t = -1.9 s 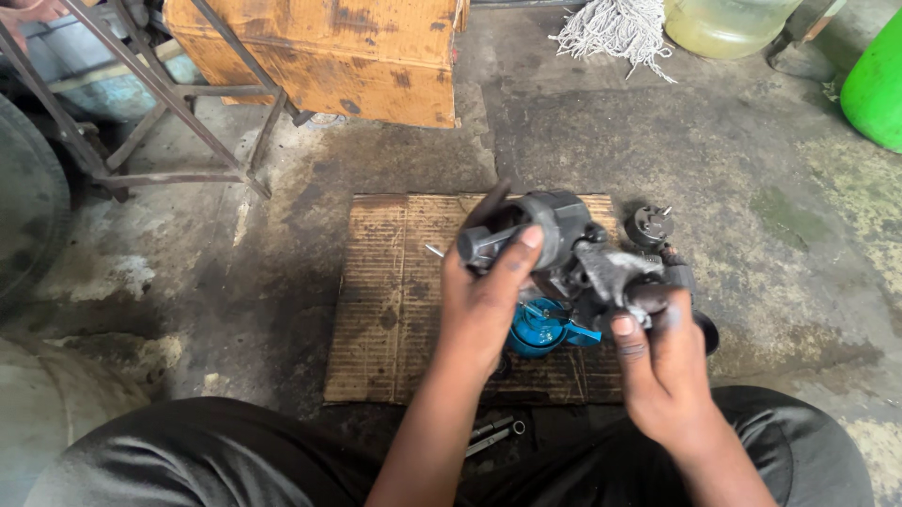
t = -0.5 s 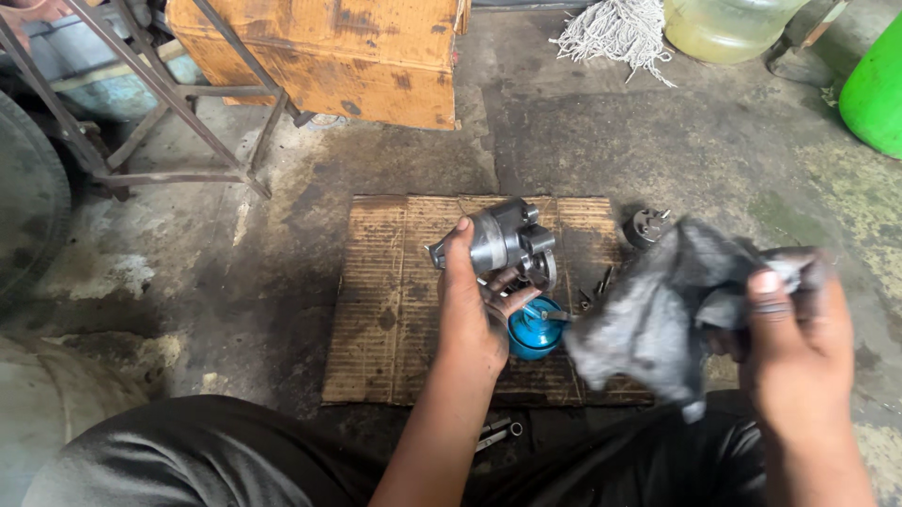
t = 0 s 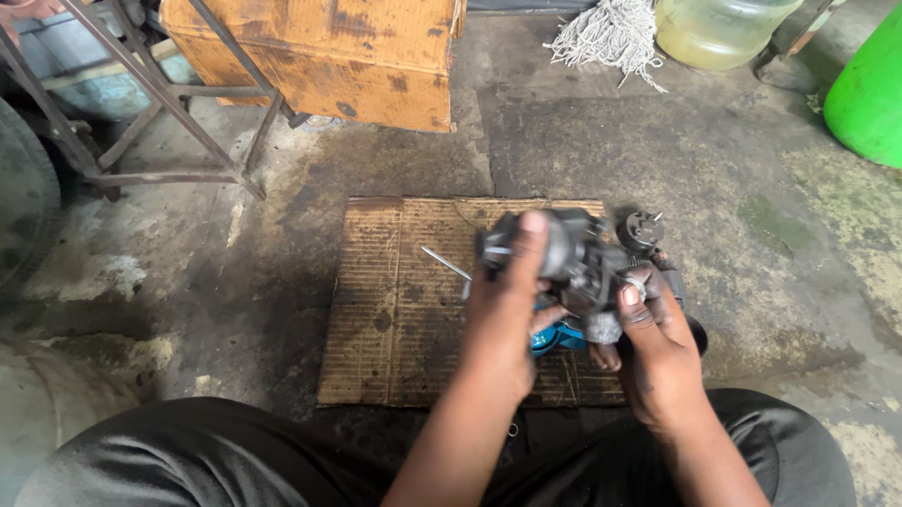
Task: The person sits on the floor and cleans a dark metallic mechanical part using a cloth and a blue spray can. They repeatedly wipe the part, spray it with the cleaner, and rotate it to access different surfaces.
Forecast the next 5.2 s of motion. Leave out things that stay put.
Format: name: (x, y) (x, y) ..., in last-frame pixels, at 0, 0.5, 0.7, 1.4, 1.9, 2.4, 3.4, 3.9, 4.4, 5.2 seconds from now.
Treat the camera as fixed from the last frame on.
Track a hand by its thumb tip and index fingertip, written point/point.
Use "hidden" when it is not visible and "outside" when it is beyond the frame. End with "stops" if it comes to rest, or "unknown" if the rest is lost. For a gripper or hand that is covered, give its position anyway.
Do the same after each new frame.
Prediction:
dark metal starter motor housing: (561, 253) (595, 271) (591, 276) (524, 279) (502, 263) (531, 262) (510, 244) (491, 250) (505, 260) (515, 271)
stained grey cloth: (617, 313) (627, 339) (628, 347) (638, 296) (528, 331) (580, 281) (610, 311) (555, 289) (626, 298) (571, 290)
left hand: (533, 226)/(530, 229) (590, 262)/(572, 248) (601, 278)/(572, 219) (495, 222)/(514, 249) (459, 227)/(488, 239) (546, 242)/(516, 213) (507, 216)/(473, 187) (486, 222)/(456, 202) (510, 234)/(485, 185) (541, 258)/(525, 195)
right hand: (632, 288)/(613, 283) (673, 285)/(631, 281) (666, 285)/(626, 294) (700, 283)/(684, 298) (529, 359)/(557, 357) (563, 317)/(583, 315) (678, 291)/(668, 304) (523, 336)/(545, 332) (703, 289)/(682, 290) (552, 336)/(571, 328)

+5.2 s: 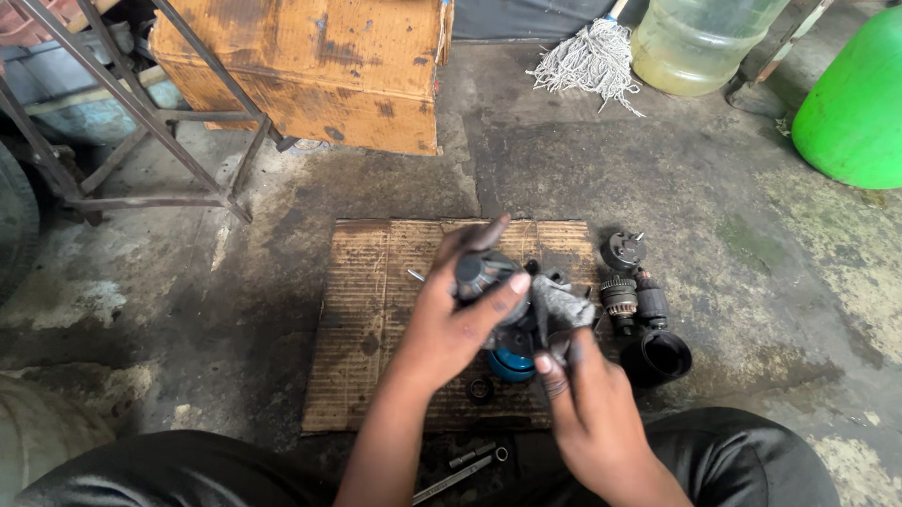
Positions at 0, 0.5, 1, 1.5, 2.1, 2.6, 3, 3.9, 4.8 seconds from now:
dark metal starter motor housing: (502, 293) (486, 293) (495, 290) (492, 279) (504, 285) (461, 279) (479, 285) (544, 353) (551, 339)
stained grey cloth: (558, 310) (547, 324) (657, 316) (542, 309) (582, 323) (525, 326) (598, 358) (616, 353) (620, 347)
left hand: (527, 280)/(510, 218) (486, 268)/(478, 260) (473, 245)/(466, 221) (469, 255)/(443, 231) (477, 247)/(447, 221) (425, 239)/(430, 242) (439, 238)/(445, 230) (553, 298)/(555, 248) (543, 276)/(540, 232)
right hand: (541, 357)/(559, 348) (515, 359)/(532, 356) (764, 283)/(722, 286) (509, 366)/(533, 358) (624, 327)/(619, 337) (551, 347)/(541, 353) (676, 302)/(661, 296) (646, 310)/(635, 290) (670, 300)/(639, 307)

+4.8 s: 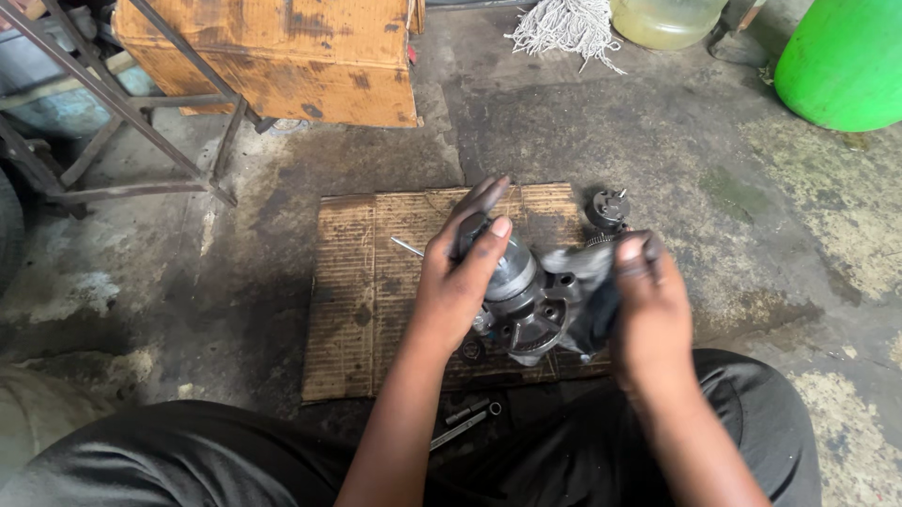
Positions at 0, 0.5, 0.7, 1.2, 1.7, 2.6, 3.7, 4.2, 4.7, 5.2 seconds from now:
dark metal starter motor housing: (516, 286) (493, 245) (476, 239) (483, 238) (563, 239) (653, 240) (841, 185) (632, 265) (806, 259) (675, 232)
stained grey cloth: (586, 293) (580, 289) (524, 271) (534, 256) (578, 300) (603, 336) (697, 264) (561, 316) (622, 293) (641, 322)
left hand: (504, 224)/(502, 184) (448, 208)/(457, 202) (427, 211)/(441, 212) (463, 211)/(447, 193) (480, 213)/(510, 161) (468, 243)/(561, 210) (491, 247)/(554, 228) (505, 245)/(591, 231) (496, 222)/(592, 230) (581, 282)/(574, 172)
right hand: (631, 244)/(604, 253) (664, 269)/(644, 271) (526, 314)/(537, 303) (517, 305)/(529, 289) (636, 252)/(625, 253) (653, 247)/(633, 222) (866, 170)/(822, 138) (616, 233)/(571, 226) (740, 230)/(686, 216) (705, 211)/(675, 189)

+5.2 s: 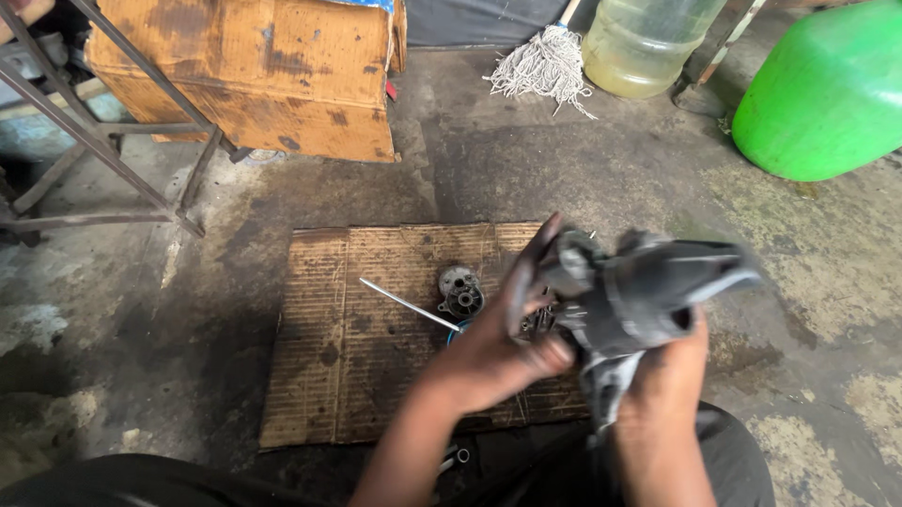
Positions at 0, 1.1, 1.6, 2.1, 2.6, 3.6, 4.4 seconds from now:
dark metal starter motor housing: (641, 293) (520, 234) (538, 251) (559, 260) (554, 269) (553, 328) (636, 370)
stained grey cloth: (609, 380) (538, 275) (562, 323) (585, 356) (645, 365) (589, 376) (680, 347)
left hand: (546, 351)/(543, 226) (480, 248)/(490, 246) (536, 303)/(485, 218) (581, 343)/(492, 205) (582, 360)/(473, 204) (574, 404)/(548, 226) (642, 481)/(657, 305)
right hand: (671, 271)/(643, 246) (522, 328)/(542, 313) (607, 353)/(614, 346) (636, 351)/(635, 346) (778, 327)/(743, 293) (595, 380)/(597, 313) (644, 359)/(643, 315)

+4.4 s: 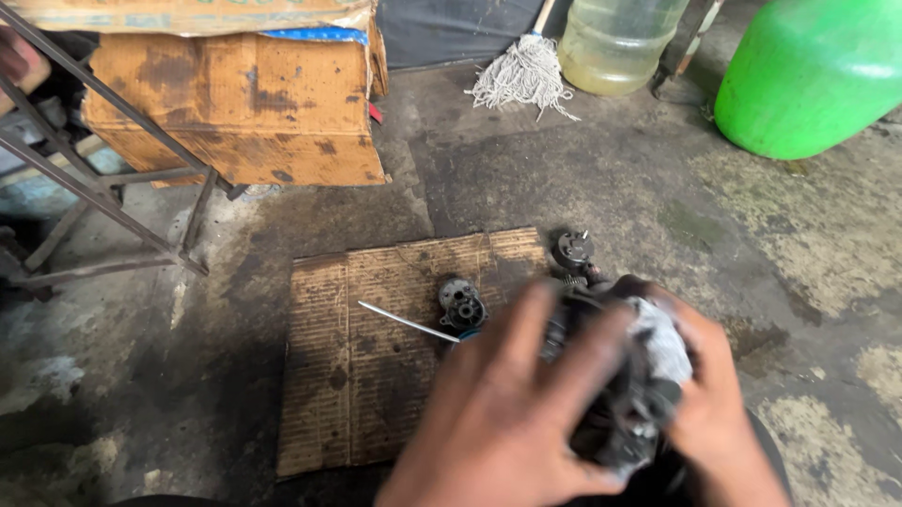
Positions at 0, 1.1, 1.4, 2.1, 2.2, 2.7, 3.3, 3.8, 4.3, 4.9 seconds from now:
dark metal starter motor housing: (613, 373) (527, 347) (492, 308) (508, 289) (507, 294) (494, 306) (292, 281) (317, 284) (348, 293) (350, 318)
stained grey cloth: (657, 345) (570, 313) (526, 327) (543, 338) (551, 332) (518, 373) (498, 449) (471, 471) stops
blue oil can with long spout: (469, 337) (469, 337) (469, 337) (469, 337) (469, 337) (469, 337) (469, 337) (456, 367) (530, 341) (527, 366)
left hand: (625, 483)/(617, 310) (520, 392)/(513, 258) (515, 349)/(481, 240) (440, 260)/(479, 259) (441, 267)/(484, 265) (433, 276)/(467, 264) (222, 282)/(282, 243) (258, 283)/(347, 235) (294, 286)/(399, 257) (298, 315)/(416, 284)
right hand: (624, 361)/(620, 317) (565, 313)/(549, 299) (541, 330)/(537, 298) (564, 299)/(572, 295) (578, 291)/(579, 284) (553, 326)/(535, 310) (519, 424)/(497, 424) (506, 354)/(523, 373) (610, 316)/(591, 315) (631, 328)/(604, 336)

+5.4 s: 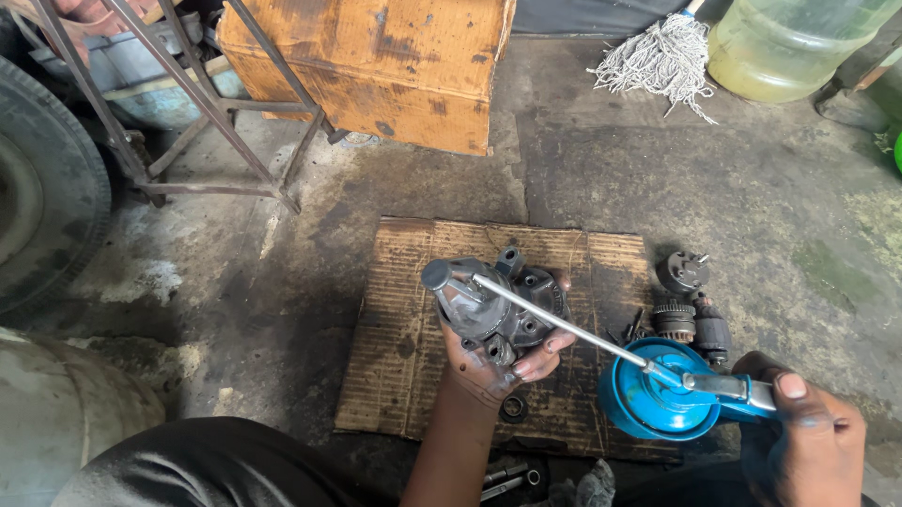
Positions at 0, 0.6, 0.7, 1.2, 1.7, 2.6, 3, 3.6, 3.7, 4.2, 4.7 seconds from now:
dark metal starter motor housing: (489, 306) (496, 302) (497, 299) (501, 311) (495, 311) (553, 315) (565, 322) (575, 345) (585, 359) (572, 340) (583, 352)
blue oil can with long spout: (660, 390) (659, 386) (658, 377) (609, 358) (633, 369) stops
left hand: (435, 287)/(564, 286) (436, 293)/(569, 286) (438, 296)/(569, 284) (454, 280)/(561, 260) (445, 278)/(542, 251) (506, 286)/(578, 270) (522, 290)/(598, 276) (535, 302)/(606, 300) (540, 302)/(598, 308) (530, 294)/(578, 290) (538, 297)/(599, 293)
right hand: (794, 383)/(749, 385) (801, 364)/(758, 370) (801, 353)/(757, 354) (668, 341)/(657, 346) (666, 357)/(678, 326) (648, 397)/(584, 314) (646, 392)/(593, 312) (645, 448)/(613, 338) (669, 447)/(611, 339) (684, 484)/(613, 355) (685, 443)/(617, 340)

